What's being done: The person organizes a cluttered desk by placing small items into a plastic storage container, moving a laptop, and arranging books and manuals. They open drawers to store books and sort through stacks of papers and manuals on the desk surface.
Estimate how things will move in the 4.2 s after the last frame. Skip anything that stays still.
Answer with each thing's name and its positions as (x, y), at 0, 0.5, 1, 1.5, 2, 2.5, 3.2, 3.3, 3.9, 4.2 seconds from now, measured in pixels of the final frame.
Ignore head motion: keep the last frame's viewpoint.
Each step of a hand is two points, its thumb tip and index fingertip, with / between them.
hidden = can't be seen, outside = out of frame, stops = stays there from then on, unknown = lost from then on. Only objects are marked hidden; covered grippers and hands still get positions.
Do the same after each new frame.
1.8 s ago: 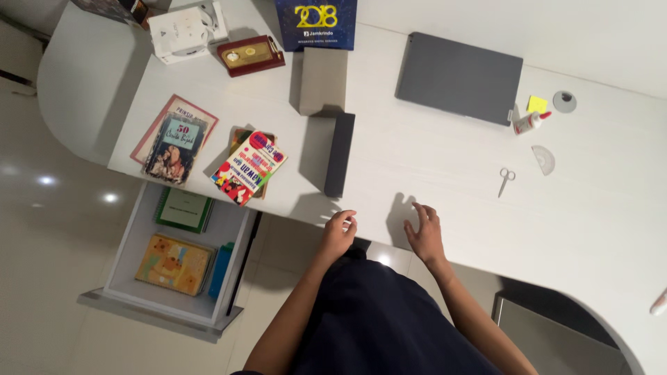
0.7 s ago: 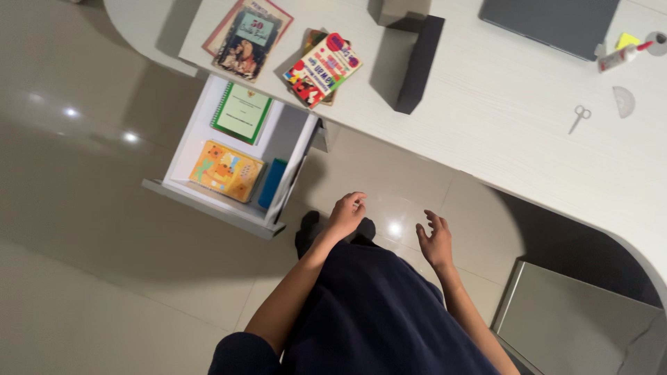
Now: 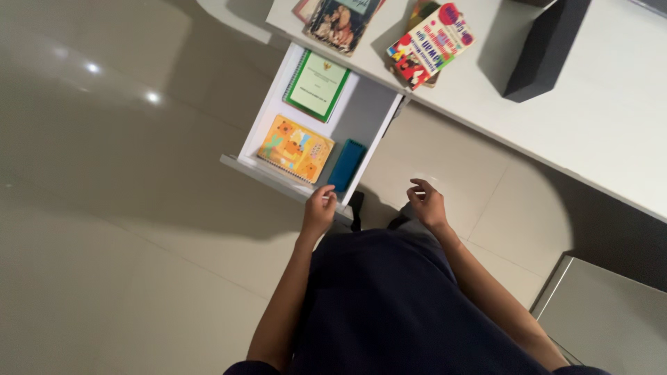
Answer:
dark '50 Cerita Bijak' book: (343, 17) (343, 17) (343, 17) (345, 10) (312, 44) (289, 120) (291, 113) (288, 111) (285, 121) (283, 121)
pink-bordered 'Prinsip Hidup' book: (303, 8) (303, 8) (303, 8) outside (338, 20) (324, 97) (336, 122) (341, 116) (359, 102) (359, 103)
left hand: (335, 195)/(333, 187) (313, 178)/(312, 171) (299, 77)/(295, 65) (326, 37)/outside (296, 67)/(297, 58) (258, 132)/(267, 120) (267, 126)/(273, 112) (267, 125)/(273, 112) (264, 134)/(269, 123) (263, 134)/(267, 125)
right hand: (410, 190)/(412, 179) (383, 175)/(384, 164) (378, 160)/(382, 153) (339, 196)/(346, 193) (326, 174)/(334, 169) (301, 136)/(312, 127) (331, 157)/(344, 146) (340, 149)/(351, 141) (361, 125)/(374, 128) (350, 126)/(365, 138)

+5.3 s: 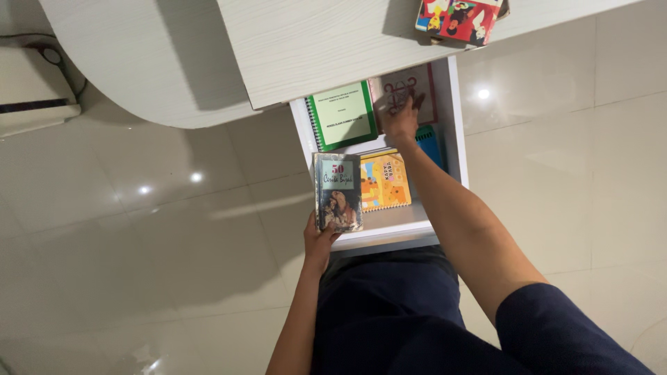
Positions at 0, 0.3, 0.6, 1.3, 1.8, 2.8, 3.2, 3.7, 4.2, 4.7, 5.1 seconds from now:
dark '50 Cerita Bijak' book: (339, 193) (341, 190) (341, 175) (355, 150) (395, 101) (405, 95) (404, 95) (404, 95) (404, 95) (404, 95) hidden
pink-bordered 'Prinsip Hidup' book: (403, 95) (401, 97) (376, 108) (376, 108) (376, 108) (376, 108) (376, 108) (376, 108) (376, 108) (376, 108) hidden
colorful 'Kawan' book: (460, 15) (460, 15) (460, 15) (460, 15) (460, 15) (460, 15) outside (439, 93) (405, 225) (392, 176) (400, 120)
left hand: (334, 222)/(325, 206) (335, 223)/(327, 205) (336, 208)/(328, 191) (352, 185)/(342, 167) (376, 136)/(371, 123) (398, 118)/(389, 108) (367, 184)/(366, 175) (340, 190)/(337, 175) (387, 209)/(388, 189) (367, 172)/(366, 161) (381, 142)/(376, 129)
right hand: (387, 109)/(412, 92) (385, 108)/(404, 92) (384, 148)/(384, 145) (385, 182)/(382, 175) (417, 127)/(414, 121) (461, 89)/(458, 87) (477, 25)/(476, 36) (485, 124)/(493, 118) (415, 193)/(416, 175) (420, 195)/(424, 177) (418, 144)/(416, 140)

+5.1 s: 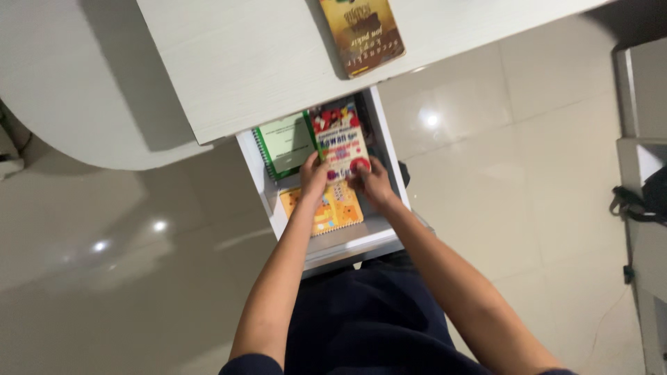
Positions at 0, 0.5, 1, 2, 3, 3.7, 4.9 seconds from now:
colorful 'Kawan' book: (340, 141) (347, 120) (350, 124) (344, 121) (344, 121) (344, 121) hidden
brown and yellow 'Secangkir Kopi' book: (362, 28) (362, 28) (362, 28) (358, 25) (333, 224) (330, 185) (352, 124)
left hand: (327, 162)/(323, 152) (334, 134)/(326, 125) (338, 146)/(329, 139) (322, 204)/(319, 196) (316, 218)/(309, 189) (315, 195)/(312, 182) (333, 198)/(325, 187)
right hand: (359, 161)/(358, 158) (355, 131)/(351, 131) (356, 136)/(352, 136) (360, 67)/(407, 40) (349, 226)/(347, 209) (366, 197)/(377, 187) (354, 131)/(353, 135)

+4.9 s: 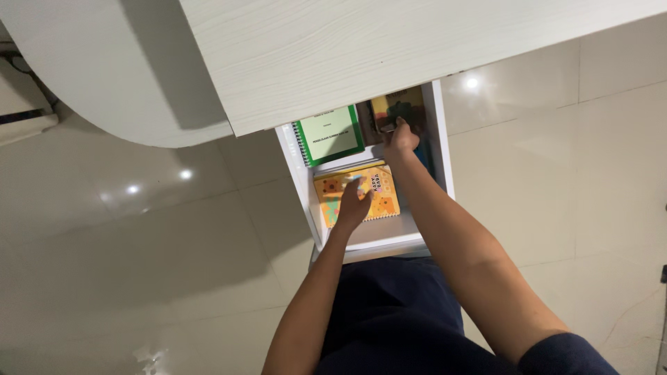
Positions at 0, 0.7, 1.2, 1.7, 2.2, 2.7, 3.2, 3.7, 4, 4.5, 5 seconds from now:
white drawer with notebooks: (370, 172) (370, 172) (370, 172) (370, 172) (370, 172) (370, 172) (370, 172) (370, 172) (370, 177) (376, 188) (367, 160)
left hand: (372, 193)/(363, 178) (376, 238)/(370, 222) (368, 235)/(365, 230) (359, 258)/(356, 250) (362, 264)/(364, 252) (304, 297)/(306, 282) (296, 300)/(298, 283) (318, 285)/(314, 265) (317, 266)/(320, 267) (322, 265)/(323, 265) (341, 235)/(335, 222)
right hand: (400, 118)/(397, 121) (390, 121)/(379, 121) (392, 181)/(383, 178) (435, 237)/(426, 220) (429, 260)/(418, 250) (372, 268)/(368, 255) (371, 272)/(368, 258) (382, 272)/(374, 261) (453, 256)/(447, 242) (473, 268)/(475, 247) (474, 235)/(476, 216)

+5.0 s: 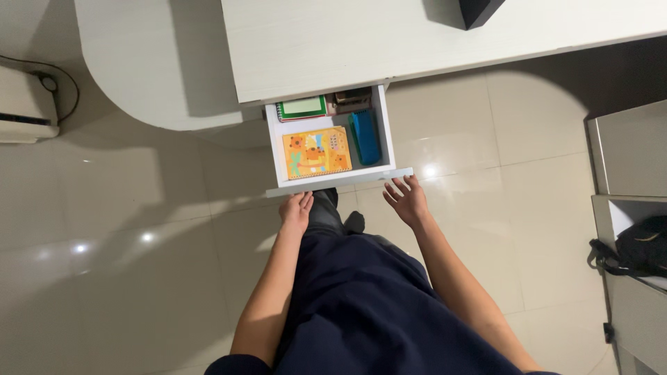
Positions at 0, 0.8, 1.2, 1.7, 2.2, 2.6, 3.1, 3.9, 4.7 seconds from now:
white drawer with notebooks: (329, 135) (327, 111) (330, 109) (322, 109) stops
left hand: (302, 191)/(299, 185) (288, 130)/(293, 131) (266, 109)/(286, 117) (255, 87)/(281, 88) (292, 94)/(302, 98) (372, 107)/(374, 105) (451, 154)/(452, 151) (482, 136)/(482, 132) (578, 80)/(579, 78)
right hand: (405, 179)/(408, 172) (371, 111)/(364, 113) (368, 89)/(362, 93) (369, 67)/(359, 72) (383, 76)/(371, 78) (443, 119)/(430, 114) (512, 182)/(500, 175) (524, 177)/(517, 175) (578, 147)/(577, 143)

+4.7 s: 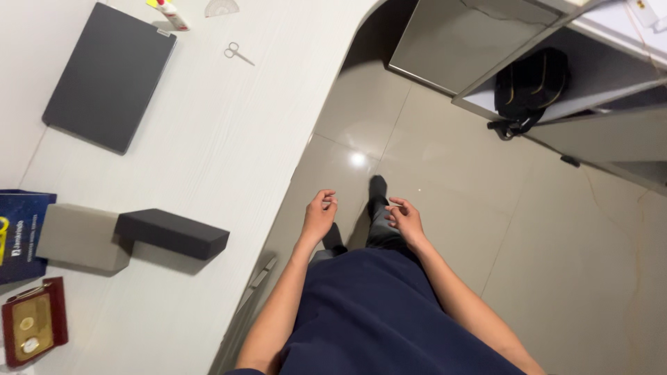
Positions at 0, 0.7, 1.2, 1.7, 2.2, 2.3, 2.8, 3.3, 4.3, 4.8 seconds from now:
empty white drawer: hidden hidden hidden hidden (247, 271) (246, 265) (262, 286) (268, 327) (280, 350) (280, 350)
left hand: (335, 201)/(334, 192) (350, 144)/(346, 139) (300, 245)/(295, 242) (310, 314)/(312, 309) (324, 348)/(322, 340) (331, 350)/(330, 342) (338, 323)/(325, 324) (341, 330)/(317, 325) (360, 363)/(345, 356) (367, 370)/(348, 367)
right hand: (393, 208)/(391, 198) (398, 124)/(393, 119) (332, 181)/(324, 177) (319, 235)/(317, 236) (262, 213)/(260, 233) (262, 208)/(258, 227) (290, 257)/(295, 249) (351, 318)/(322, 310) (369, 350)/(350, 340) (371, 351)/(350, 343)

